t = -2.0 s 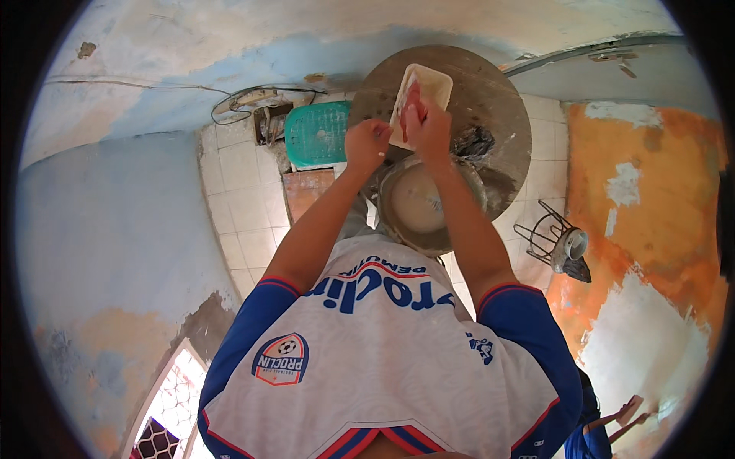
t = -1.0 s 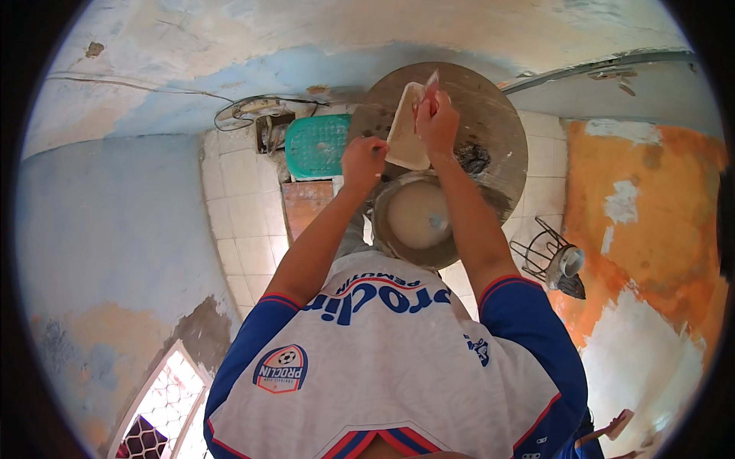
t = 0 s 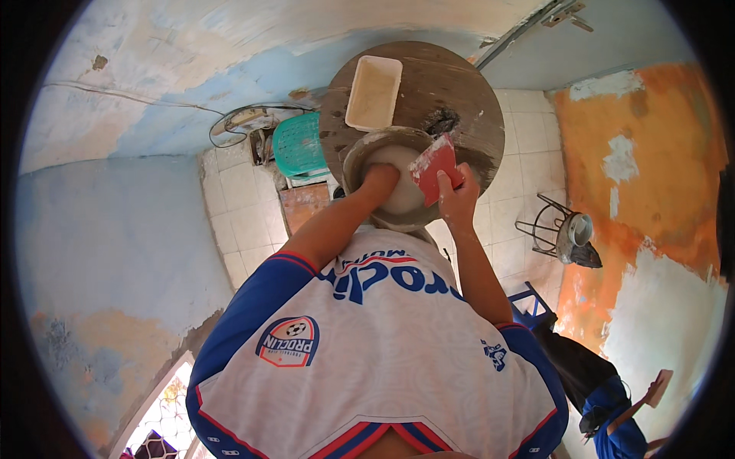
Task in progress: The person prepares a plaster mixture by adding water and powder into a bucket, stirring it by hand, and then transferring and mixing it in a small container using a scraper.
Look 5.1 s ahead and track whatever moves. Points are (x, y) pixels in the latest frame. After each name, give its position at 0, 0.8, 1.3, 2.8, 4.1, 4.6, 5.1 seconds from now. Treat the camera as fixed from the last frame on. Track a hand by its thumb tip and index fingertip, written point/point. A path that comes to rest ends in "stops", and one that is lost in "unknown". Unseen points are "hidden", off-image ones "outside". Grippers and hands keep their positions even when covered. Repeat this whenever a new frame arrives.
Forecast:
red plastic scraper: (435, 169) (411, 167) (410, 188) (410, 188) (385, 174) (412, 157) (443, 165)
cream rectangular plastic tray: (374, 94) (374, 94) (374, 94) (366, 87) (304, 199) (290, 196) (263, 206)
small light blue scraper: (367, 158) (304, 124) hidden hidden hidden hidden hidden
left hand: (388, 180)/(388, 181) (314, 124)/(313, 120) (360, 105)/(357, 106) (337, 92)/(361, 105) (272, 210)/(298, 187) (263, 217)/(286, 191) (234, 227)/(252, 198)
right hand: (442, 170)/(449, 178) (408, 175)/(411, 166) (426, 138)/(433, 142) (388, 102)/(395, 105) (387, 186)/(390, 160) (414, 175)/(417, 164) (447, 171)/(449, 159)

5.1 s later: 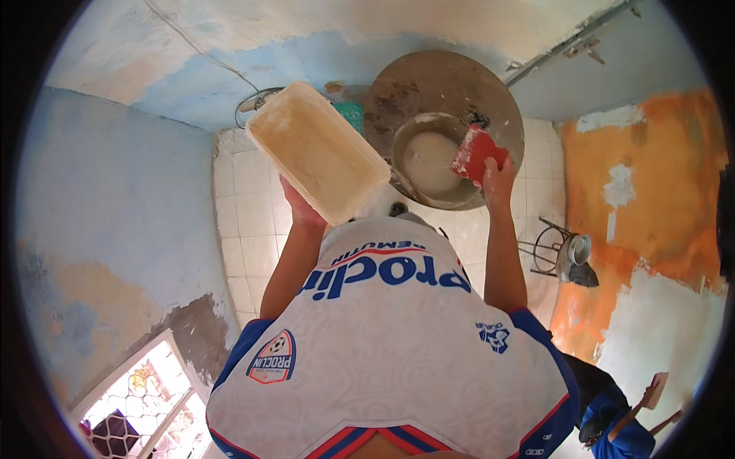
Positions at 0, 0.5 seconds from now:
red plastic scraper: (478, 156) (494, 150)
left hand: (285, 164)/(310, 141) (261, 171)/(290, 147)

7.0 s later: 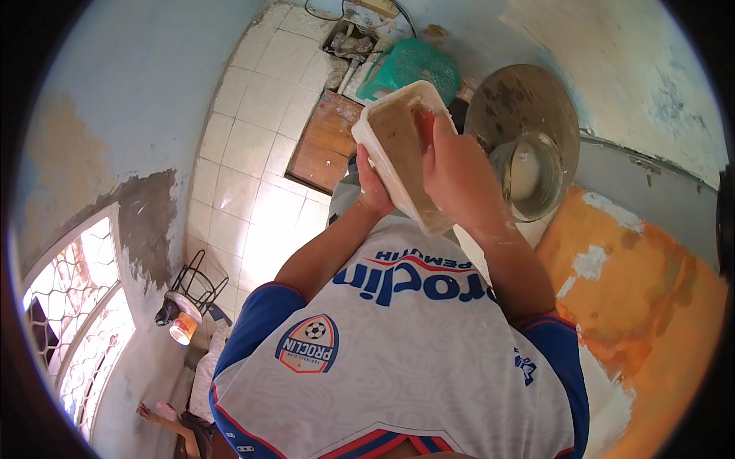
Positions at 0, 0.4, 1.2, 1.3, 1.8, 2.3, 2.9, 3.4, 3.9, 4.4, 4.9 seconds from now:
red plastic scraper: (424, 126) (426, 124) (429, 111) (432, 109) (437, 101) (428, 115) (428, 117) (431, 114) (429, 118) (402, 139) (422, 106)
cream rectangular plastic tray: (410, 158) (404, 147) (414, 136) (413, 135) (428, 140) (431, 140) (427, 148) (430, 152) (426, 157) (419, 153) (423, 148)
left hand: (355, 143)/(399, 128) (365, 143)/(414, 136) (366, 128)/(419, 121) (366, 126)/(420, 119) (374, 119)/(421, 115) (371, 117)/(414, 104) (369, 119)/(409, 101) (375, 122)/(413, 107) (367, 124)/(408, 109) (361, 122)/(401, 111) (362, 121)/(406, 107)
right hand: (431, 152)/(435, 122) (431, 143)/(437, 132) (434, 134)/(440, 118) (439, 135)/(446, 120) (443, 126)/(446, 103) (437, 132)/(433, 107) (432, 137)/(427, 114) (440, 146)/(441, 123) (433, 147)/(435, 127) (414, 152)/(408, 126) (430, 139)/(426, 107)

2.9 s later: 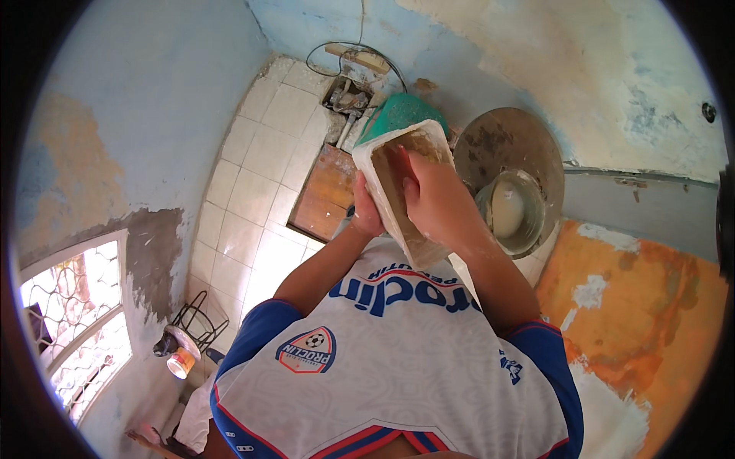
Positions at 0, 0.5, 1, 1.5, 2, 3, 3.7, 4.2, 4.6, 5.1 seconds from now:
red plastic scraper: (404, 162) (408, 159) (406, 163) (383, 181) (398, 153) (401, 155) (396, 167) (406, 150) (394, 150) (392, 76)
cream rectangular plastic tray: (410, 190) (413, 194) (409, 199) (402, 195) (406, 191) (408, 189) (402, 193) (401, 187) (400, 175) (393, 122)
left hand: (359, 168)/(393, 151) (365, 170)/(397, 156) (358, 171)/(393, 158) (352, 170)/(386, 159) (354, 169)/(391, 156) (353, 169)/(395, 158) (352, 169)/(387, 151) (344, 163)/(384, 146) (342, 155)/(378, 135) (326, 114)/(359, 90)
right hand: (408, 178)/(404, 160) (416, 186)/(416, 167) (410, 187)/(411, 170) (392, 191)/(388, 170) (406, 180)/(402, 154) (410, 178)/(407, 157) (399, 189)/(395, 166) (412, 176)/(411, 154) (407, 176)/(402, 145) (413, 115)/(407, 96)

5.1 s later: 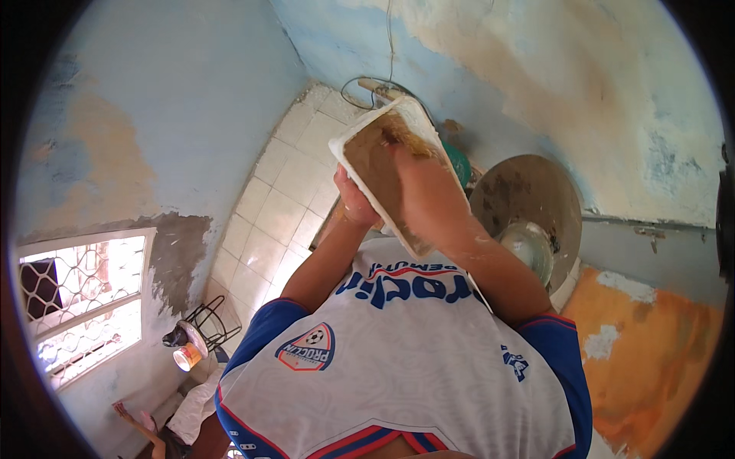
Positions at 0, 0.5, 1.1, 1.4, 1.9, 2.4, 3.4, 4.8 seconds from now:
red plastic scraper: (389, 140) (346, 85) (260, 46) (238, 46) (265, 36) (256, 38) (240, 43) (255, 31)
cream rectangular plastic tray: (400, 174) (364, 116) (283, 69) (285, 70) (278, 61) (277, 58) (277, 70) (275, 64)
left hand: (338, 164)/(371, 141) (306, 118)/(349, 90) (232, 76)/(275, 52) (241, 72)/(280, 56) (243, 61)/(280, 51) (238, 59)/(274, 48) (238, 68)/(272, 51) (235, 59)/(272, 45)
right hand: (405, 178)/(402, 159) (360, 114)/(357, 94) (266, 53)/(268, 40) (243, 51)/(249, 45) (259, 51)/(268, 41) (253, 47)/(260, 38) (240, 47)/(247, 42) (252, 45)/(259, 35)

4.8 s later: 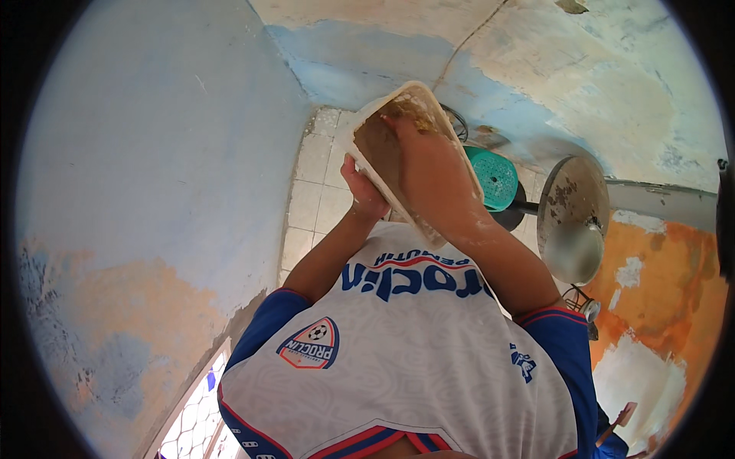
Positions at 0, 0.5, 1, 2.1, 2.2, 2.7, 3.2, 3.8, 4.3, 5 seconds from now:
red plastic scraper: (390, 125) (386, 136) (404, 117) (363, 155) (377, 141) (393, 171) (397, 251) (370, 188) (324, 124) (356, 132)
cream rectangular plastic tray: (412, 163) (414, 166) (411, 160) (407, 167) (410, 168) (414, 190) (411, 255) (371, 226) (351, 161) (378, 159)
left hand: (339, 159)/(378, 125) (344, 158)/(382, 126) (343, 151)/(382, 121) (334, 165)/(371, 136) (333, 163)/(374, 131) (339, 179)/(389, 151) (344, 228)/(395, 216) (312, 189)/(363, 175) (295, 128)/(341, 119) (315, 146)/(361, 121)
right hand: (404, 155)/(399, 132) (405, 163)/(396, 139) (414, 149)/(404, 120) (387, 180)/(374, 154) (395, 174)/(384, 148) (404, 205)/(398, 175) (399, 280)/(398, 257) (359, 229)/(360, 202) (324, 153)/(331, 126) (362, 154)/(361, 129)

